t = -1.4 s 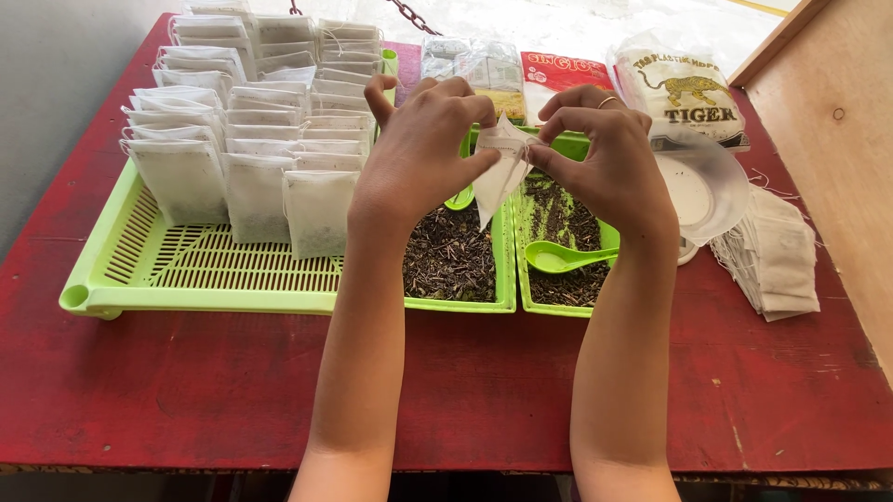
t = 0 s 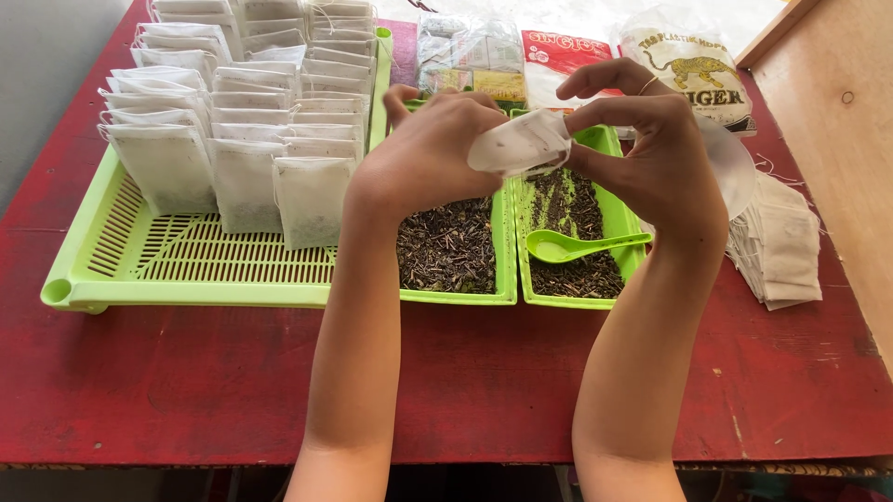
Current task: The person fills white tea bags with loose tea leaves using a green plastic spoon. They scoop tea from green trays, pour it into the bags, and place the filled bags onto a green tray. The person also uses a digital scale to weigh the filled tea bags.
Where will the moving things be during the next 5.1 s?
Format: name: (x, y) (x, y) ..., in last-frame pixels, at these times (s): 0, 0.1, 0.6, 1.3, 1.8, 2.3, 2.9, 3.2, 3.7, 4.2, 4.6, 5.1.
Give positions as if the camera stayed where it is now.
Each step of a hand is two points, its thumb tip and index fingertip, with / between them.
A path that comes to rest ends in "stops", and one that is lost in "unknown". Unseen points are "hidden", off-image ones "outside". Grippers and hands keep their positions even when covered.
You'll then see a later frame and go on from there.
white drawstring tea bag: (519, 145) (515, 143) (496, 162) (487, 149) (490, 140) (493, 141) (497, 145) stops
green plastic spoon: (572, 247) (572, 247) (572, 247) (570, 244) (559, 192) (589, 185) (600, 215) (592, 183) (581, 155) (594, 160) (580, 155) (580, 139)
left hand: (490, 177)/(496, 175) (468, 171)/(479, 163) (472, 181)/(467, 189) (446, 168)/(449, 177) (457, 158)/(458, 165) (461, 159)/(460, 167) (459, 164)/(464, 169) (468, 162)/(466, 169) (468, 163)/(476, 165) stops
right hand: (548, 147)/(555, 133) (549, 156)/(559, 145) (527, 191)/(536, 168) (607, 250)/(606, 238) (564, 176)/(587, 170) (600, 156)/(630, 161) (609, 186)/(638, 198) (614, 155)/(633, 163) (604, 146)/(619, 153) (620, 147)/(625, 154) (588, 163)/(580, 147) (593, 149)/(583, 135)

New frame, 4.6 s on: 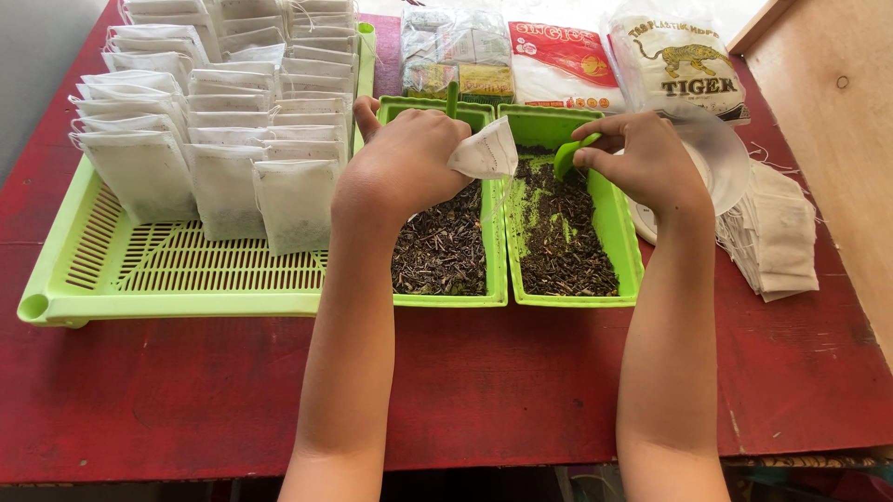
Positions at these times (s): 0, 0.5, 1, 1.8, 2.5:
green plastic spoon: (569, 152) (569, 135) (587, 171) (580, 205) (597, 235)
right hand: (578, 160)/(569, 144) (582, 145)/(572, 131) (591, 155)/(586, 152) (578, 180)/(574, 175) (580, 188)/(590, 204)

